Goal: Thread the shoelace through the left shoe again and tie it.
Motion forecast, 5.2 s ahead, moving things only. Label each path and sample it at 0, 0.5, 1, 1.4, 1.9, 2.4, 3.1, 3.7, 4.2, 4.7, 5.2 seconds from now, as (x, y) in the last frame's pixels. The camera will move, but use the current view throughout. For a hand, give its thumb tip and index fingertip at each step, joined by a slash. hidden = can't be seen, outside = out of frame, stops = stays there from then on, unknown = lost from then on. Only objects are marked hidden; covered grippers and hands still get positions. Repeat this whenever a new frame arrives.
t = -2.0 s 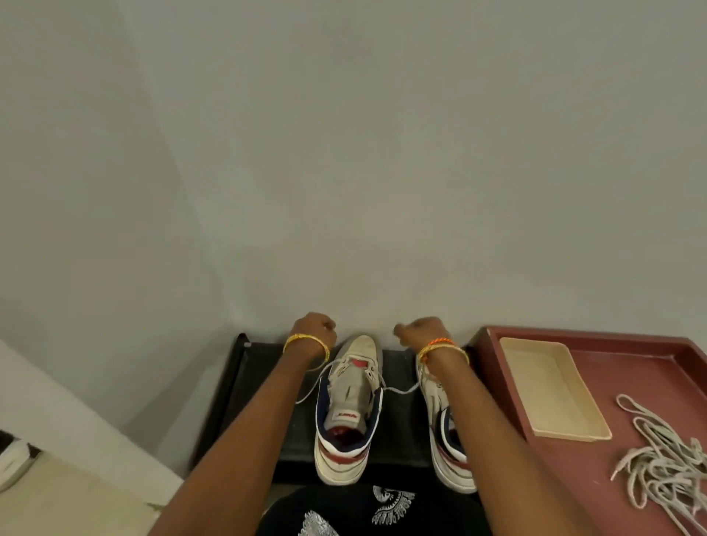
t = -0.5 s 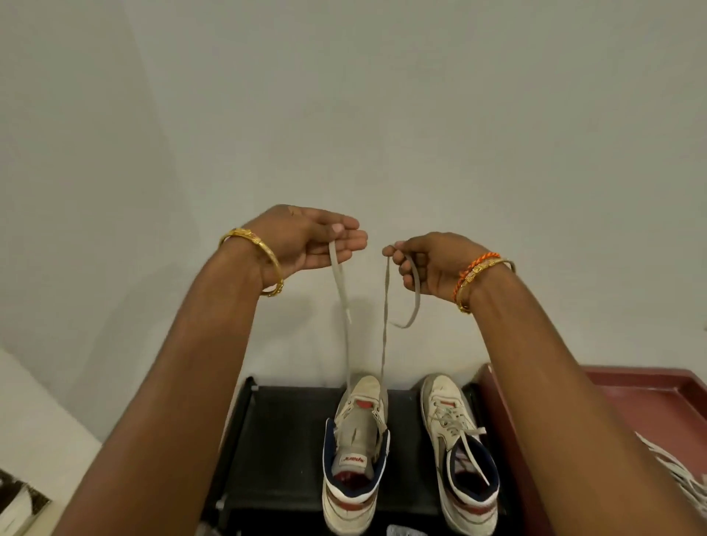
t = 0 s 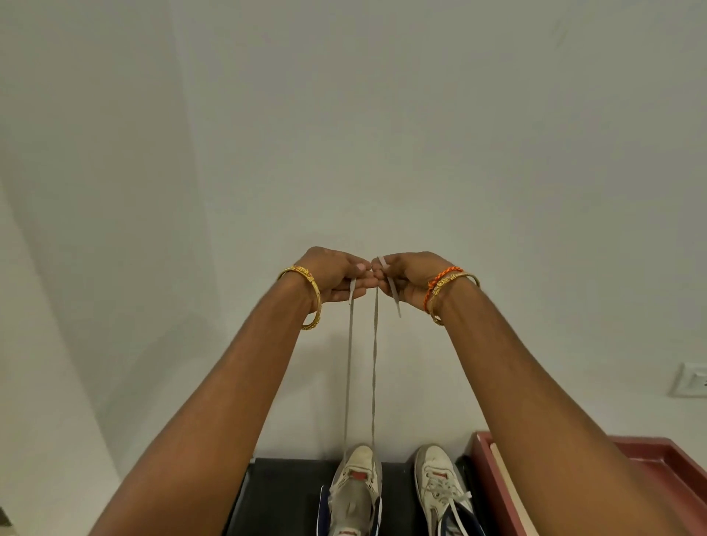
white shoelace: (373, 370) (374, 360) (372, 357) (385, 383) (358, 468) (346, 480) (344, 479) (349, 479) (344, 485) (343, 483) (316, 481)
left hand: (358, 273)/(371, 272) (367, 244)/(368, 246) (365, 236)/(368, 237) (332, 263)/(339, 258) (341, 481)/(319, 463) (337, 471)/(332, 470) (328, 471)/(321, 464) (346, 495)/(346, 484) (341, 492)/(347, 481) (340, 480)/(342, 479) (246, 462)/(248, 458)
right hand: (386, 272)/(375, 267) (383, 245)/(378, 237) (372, 231)/(377, 224) (400, 272)/(389, 261) (381, 463)/(382, 468) (378, 486)/(379, 486) (390, 471)/(384, 462) (359, 479)/(356, 477) (348, 490)/(347, 486) (349, 486)/(352, 473) (373, 497)/(374, 492)

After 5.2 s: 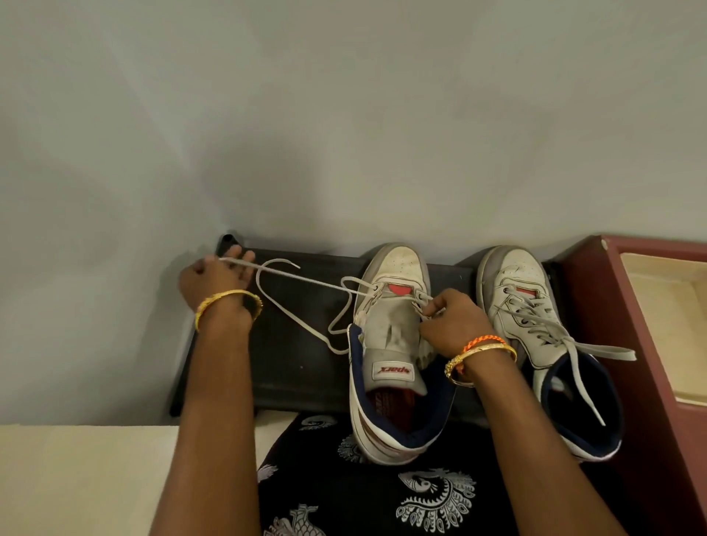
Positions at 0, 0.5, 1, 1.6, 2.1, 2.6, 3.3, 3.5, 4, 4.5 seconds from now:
white shoelace: (331, 287) (367, 292) (341, 298) (362, 290) (333, 293) (363, 286) (357, 279) (356, 287) (392, 277) (387, 282)
left hand: (214, 260)/(220, 253) (366, 289)/(364, 288) (264, 259)/(274, 259) (351, 282)/(349, 286) (251, 274)/(251, 275) (360, 254)/(369, 282) (296, 236)/(317, 246) (260, 273)/(268, 266) (396, 262)/(398, 257) (378, 255)/(379, 252)
right hand: (421, 317)/(423, 311) (420, 311)/(417, 313) (424, 316)/(423, 319) (422, 321)/(422, 317) (424, 324)/(422, 320) (421, 321)/(423, 317) (418, 262)/(414, 259) (464, 252)/(462, 251) (410, 262)/(413, 263) (426, 259)/(428, 257)

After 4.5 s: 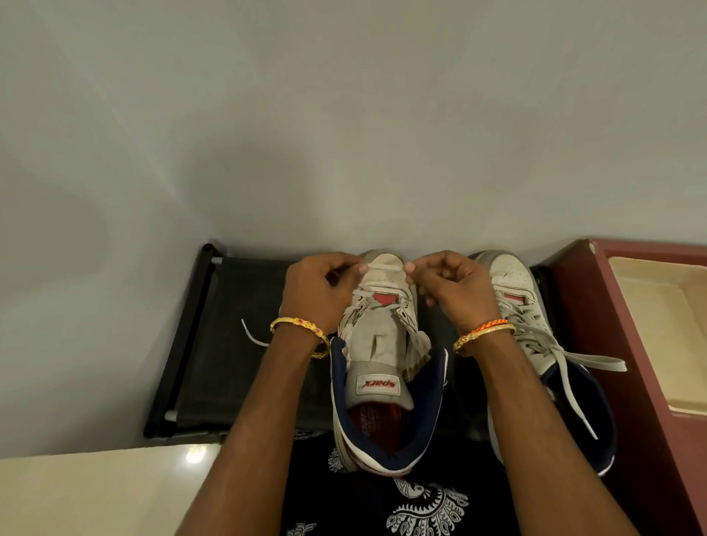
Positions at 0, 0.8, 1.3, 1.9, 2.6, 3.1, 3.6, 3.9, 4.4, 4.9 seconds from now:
white shoelace: (370, 292) (386, 293) (388, 305) (396, 309) (398, 309) (397, 312) (400, 311) stops
left hand: (360, 264)/(361, 260) (388, 305)/(386, 298) (390, 310)/(378, 304) (394, 318)/(386, 315) (396, 317)/(390, 312) (395, 314)/(389, 312) (398, 312)/(391, 310) (395, 314)/(388, 309) (397, 314)/(394, 312) (398, 309)/(391, 306)
right hand: (409, 267)/(411, 265) (399, 287)/(397, 291) (417, 296)/(413, 296) (417, 302)/(415, 302) (419, 324)/(407, 316) (416, 325)/(408, 317) (417, 324)/(408, 317) (415, 324)/(409, 317) (416, 325)/(410, 316) (413, 311)/(411, 313)

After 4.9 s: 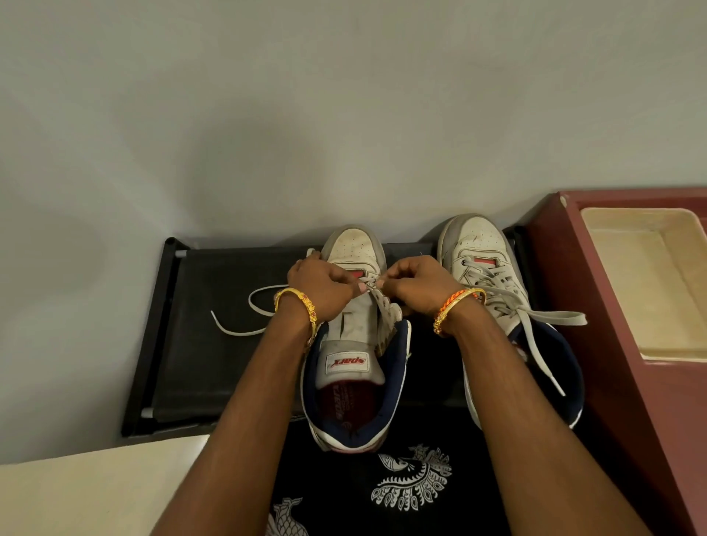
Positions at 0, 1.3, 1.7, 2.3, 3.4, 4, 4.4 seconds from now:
white shoelace: (369, 284) (347, 287) (345, 285) (393, 276) (362, 290) (337, 286) (323, 292)
left hand: (365, 285)/(359, 282) (329, 323)/(329, 296) (315, 322)/(318, 293) (329, 306)/(320, 285) (304, 282)/(295, 280) (312, 301)/(323, 288) (295, 313)/(316, 294)
right hand: (380, 285)/(377, 287) (384, 284)/(375, 276) (402, 289)/(393, 288) (471, 196)/(469, 195) (418, 254)/(412, 256) (356, 279)/(345, 276) (337, 289)/(327, 284)

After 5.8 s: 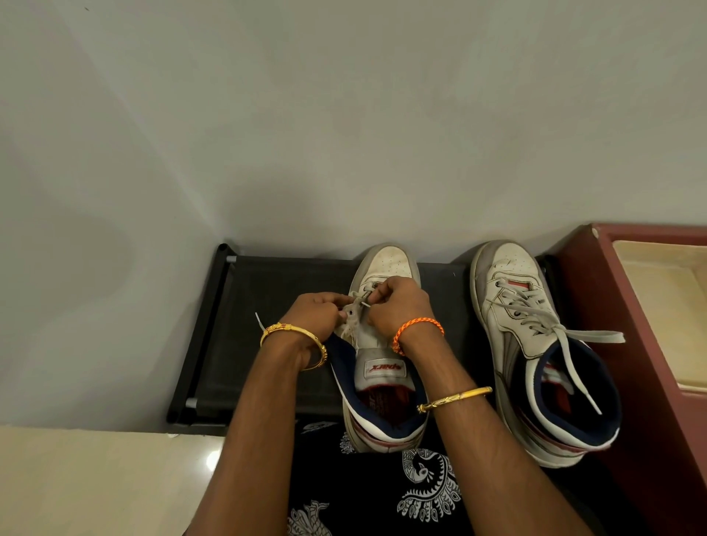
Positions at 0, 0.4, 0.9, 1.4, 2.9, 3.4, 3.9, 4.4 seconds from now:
white shoelace: (360, 301) (359, 300) (355, 297) (331, 298) (329, 317) (331, 315) (359, 299) (355, 305)
left hand: (337, 318)/(354, 299) (338, 316)/(354, 297) (354, 295)/(355, 301) (205, 267)/(216, 262) (265, 291)/(255, 284) (316, 306)/(318, 313) (353, 287)/(348, 300) (347, 263)/(373, 267)
right hand: (373, 305)/(369, 300) (374, 305)/(367, 300) (372, 302)/(370, 292) (403, 329)/(414, 302) (411, 330)/(418, 313) (411, 321)/(414, 315) (412, 320)/(409, 315) (393, 284)/(385, 277)

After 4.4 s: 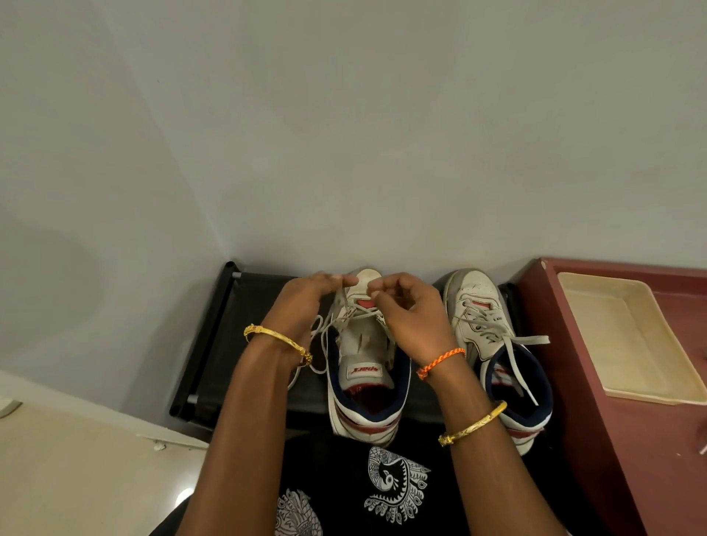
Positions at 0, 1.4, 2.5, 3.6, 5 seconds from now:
white shoelace: (342, 308) (368, 309) (315, 324) (392, 316) (390, 324)
left hand: (338, 275)/(358, 280) (353, 268)/(348, 262) (374, 314)/(354, 302) (353, 324)/(351, 299) (346, 343)/(342, 336)
right hand: (373, 293)/(367, 286) (384, 298)/(389, 299) (396, 322)/(390, 319) (486, 256)/(477, 254) (473, 198)/(469, 197)

